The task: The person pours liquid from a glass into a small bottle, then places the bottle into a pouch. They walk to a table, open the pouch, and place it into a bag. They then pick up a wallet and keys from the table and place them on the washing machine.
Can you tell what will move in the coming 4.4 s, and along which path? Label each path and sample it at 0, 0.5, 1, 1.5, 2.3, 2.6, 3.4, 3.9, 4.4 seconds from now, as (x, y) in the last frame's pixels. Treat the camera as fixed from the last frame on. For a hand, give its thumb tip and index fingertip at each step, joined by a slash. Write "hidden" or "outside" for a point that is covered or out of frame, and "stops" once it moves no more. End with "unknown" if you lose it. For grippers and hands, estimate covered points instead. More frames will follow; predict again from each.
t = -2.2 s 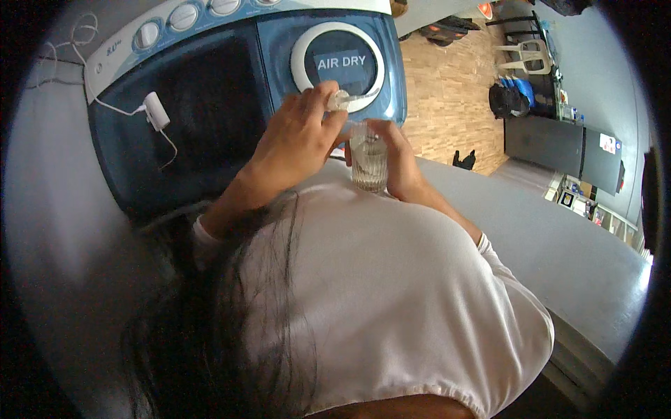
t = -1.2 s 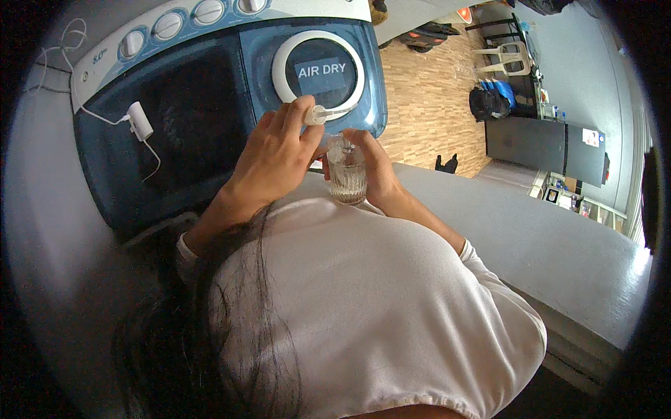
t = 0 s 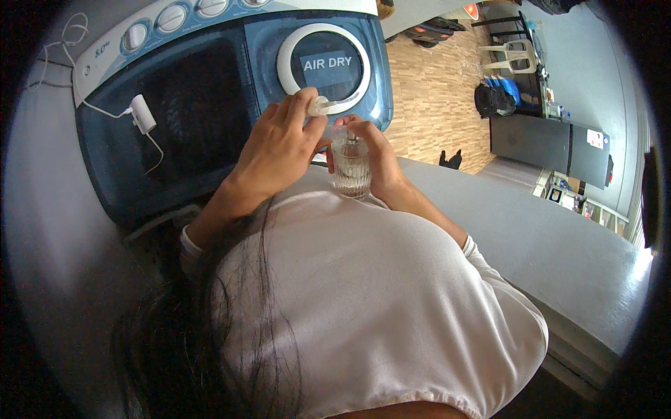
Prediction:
ribbed glass perfume bottle: (351, 166) (350, 163) (350, 161) (354, 145) (430, 103) (430, 106) (416, 101) (426, 87) (435, 74)
small clear plastic bottle: (331, 133) (331, 131) (330, 128) (316, 113) (368, 79) (372, 80) (360, 83) (369, 69) (377, 53)
white spray pump cap with tube: (319, 106) (318, 103) (319, 102) (301, 91) (343, 41) (345, 42) (337, 44) (343, 29) (352, 15)
left hand: (320, 139)/(318, 119) (320, 137)/(317, 117) (321, 131)/(315, 115) (326, 122)/(327, 107) (373, 106)/(374, 85) (378, 102)/(373, 66) (369, 103)/(361, 78) (373, 90)/(372, 57) (388, 78)/(386, 49)
right hand: (354, 122)/(334, 123) (352, 120)/(337, 121) (352, 116)/(333, 121) (341, 149)/(353, 109) (403, 136)/(415, 56) (410, 121)/(409, 60) (401, 119)/(391, 61) (408, 98)/(392, 42) (422, 90)/(402, 30)

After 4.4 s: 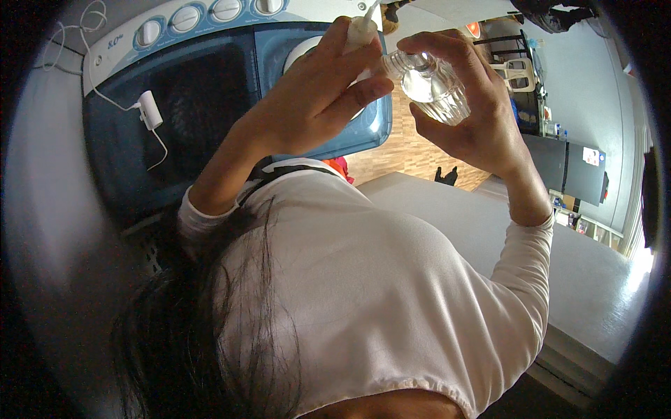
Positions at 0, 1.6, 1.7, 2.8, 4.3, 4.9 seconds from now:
ribbed glass perfume bottle: (433, 89) (432, 91) (431, 91) (431, 86) (426, 85) (420, 84)
left hand: (390, 91)/(390, 65) (387, 92)/(389, 69) (385, 93)/(387, 70) (388, 86)/(388, 63) (383, 87)/(380, 69) (377, 84)/(379, 54)
right hand: (421, 104)/(406, 48) (419, 105)/(407, 49) (419, 106)/(406, 49) (418, 104)/(411, 43) (412, 103)/(407, 45) (405, 99)/(400, 43)

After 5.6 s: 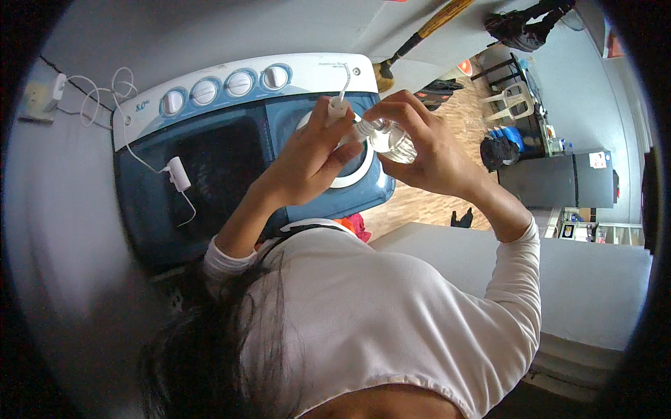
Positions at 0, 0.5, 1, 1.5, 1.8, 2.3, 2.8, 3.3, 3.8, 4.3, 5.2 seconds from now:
ribbed glass perfume bottle: (393, 140) (387, 140) (388, 140) (389, 138) (388, 136) (391, 152) (381, 208) (393, 206) (409, 143) (407, 135) (409, 133)
small clear plastic bottle: (354, 134) (348, 133) (349, 133) (348, 131) (348, 129) (354, 131) (359, 157) (360, 164) (377, 150) (375, 144) (378, 139)
white spray pump cap with tube: (338, 108) (331, 107) (332, 107) (332, 105) (331, 105) (327, 102) (334, 128) (335, 133) (354, 119) (353, 111) (355, 109)
left hand: (359, 150)/(362, 112) (356, 148)/(357, 112) (354, 147)/(358, 111) (356, 146)/(358, 114) (355, 144)/(356, 112) (360, 150)/(349, 129) (360, 170)/(350, 148) (362, 176)/(351, 156) (379, 165)/(363, 148) (380, 156)/(363, 141) (374, 154)/(366, 127)
right hand: (384, 158)/(373, 112) (382, 156)/(367, 114) (381, 155)/(367, 113) (382, 155)/(365, 111) (381, 153)/(366, 110) (387, 141)/(366, 94) (400, 142)/(353, 185) (413, 160)/(369, 196) (387, 141)/(392, 130) (387, 134)/(392, 123) (387, 133)/(393, 120)

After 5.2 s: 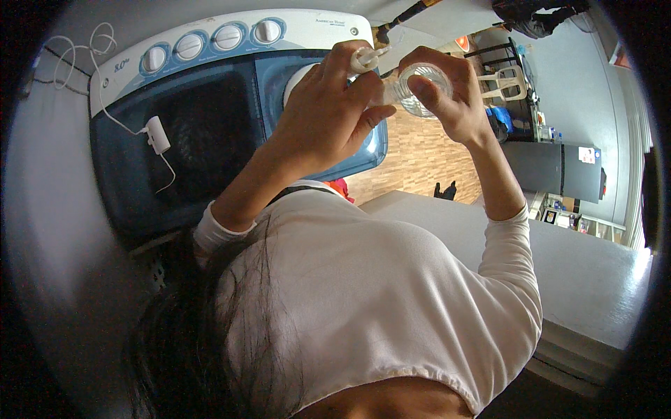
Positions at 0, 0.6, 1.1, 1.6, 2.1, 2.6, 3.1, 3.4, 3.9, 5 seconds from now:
ribbed glass perfume bottle: (424, 90) (423, 89) (419, 90) (423, 89) (420, 86) (422, 87) (416, 88) (369, 109) (390, 136) (446, 121)
small clear plastic bottle: (387, 94) (387, 93) (384, 95) (387, 94) (383, 91) (386, 91) (382, 91) (328, 69) (329, 68) (396, 95)
white spray pump cap with tube: (364, 60) (366, 58) (364, 60) (367, 59) (365, 56) (366, 57) (364, 60) (319, 54) (329, 39) (378, 55)
left hand: (381, 109)/(375, 80) (391, 111)/(379, 86) (383, 112)/(375, 82) (390, 112)/(377, 87) (389, 106)/(379, 77) (391, 107)/(381, 78) (384, 106)/(375, 78) (330, 70)/(349, 77) (321, 66)/(351, 77) (407, 113)/(404, 89)
right hand: (402, 86)/(404, 76) (404, 86)/(404, 73) (401, 88)/(401, 74) (402, 87)/(402, 72) (403, 81)/(398, 69) (405, 82)/(401, 71) (398, 78)/(393, 73) (386, 70)/(349, 73) (379, 148)/(391, 74) (425, 148)/(434, 78)

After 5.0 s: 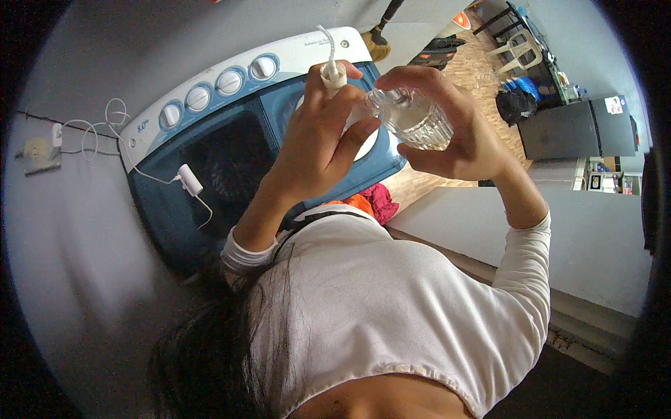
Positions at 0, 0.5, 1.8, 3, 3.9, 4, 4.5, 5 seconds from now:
ribbed glass perfume bottle: (415, 118) (413, 111) (405, 110) (397, 108) (392, 107) (393, 105) (389, 105) (372, 135)
small clear plastic bottle: (363, 108) (358, 101) (352, 102) (347, 101) (344, 101) (345, 101) (341, 100) (338, 107)
white spray pump cap with tube: (333, 76) (327, 71) (322, 73) (320, 77) (317, 76) (319, 77) (316, 77) (309, 85)
left hand: (377, 121)/(369, 99) (375, 116)/(365, 92) (366, 114)/(359, 91) (360, 115)/(354, 93) (357, 114)/(349, 96) (358, 114)/(349, 96) (354, 115)/(349, 94) (347, 119)/(337, 102)
right hand: (406, 150)/(385, 81) (405, 141)/(379, 73) (400, 141)/(370, 78) (391, 141)/(358, 79) (389, 138)/(357, 79) (389, 139)/(356, 78) (384, 137)/(353, 78) (392, 109)/(345, 80)

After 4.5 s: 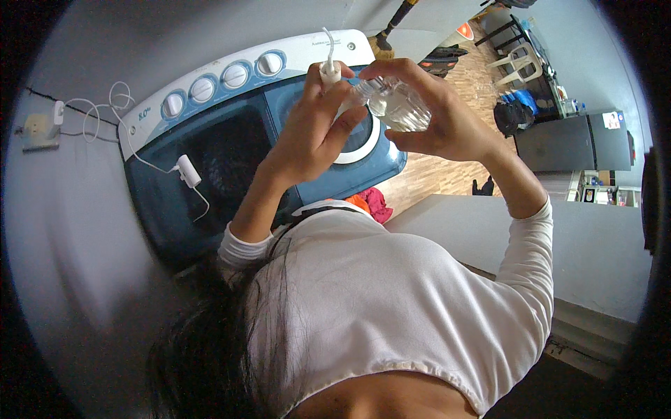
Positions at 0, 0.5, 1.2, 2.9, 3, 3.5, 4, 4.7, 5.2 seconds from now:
ribbed glass perfume bottle: (399, 105) (381, 133) (386, 104) (384, 69) (384, 61) (381, 48) (371, 47) (365, 44) (366, 44)
small clear plastic bottle: (352, 97) (349, 104) (350, 97) (348, 90) (349, 83) (348, 73) (340, 72) stops
white spray pump cap with tube: (330, 73) (322, 81) (323, 74) (317, 65) (317, 59) (312, 50) (303, 51) stops
left hand: (365, 113)/(360, 92) (357, 115)/(348, 99) (358, 109)/(351, 94) (361, 98)/(353, 74) (360, 93)/(354, 71) (358, 85)/(350, 62) (351, 86)/(341, 60) (346, 84)/(338, 61) (347, 83)/(339, 55)
right hand: (392, 136)/(367, 76) (402, 108)/(357, 78) (382, 69)/(359, 84) (356, 68)/(361, 57) (352, 65)/(360, 53) (356, 57)/(363, 43) (343, 55)/(351, 44) (332, 52)/(339, 41) (335, 52)/(339, 41)

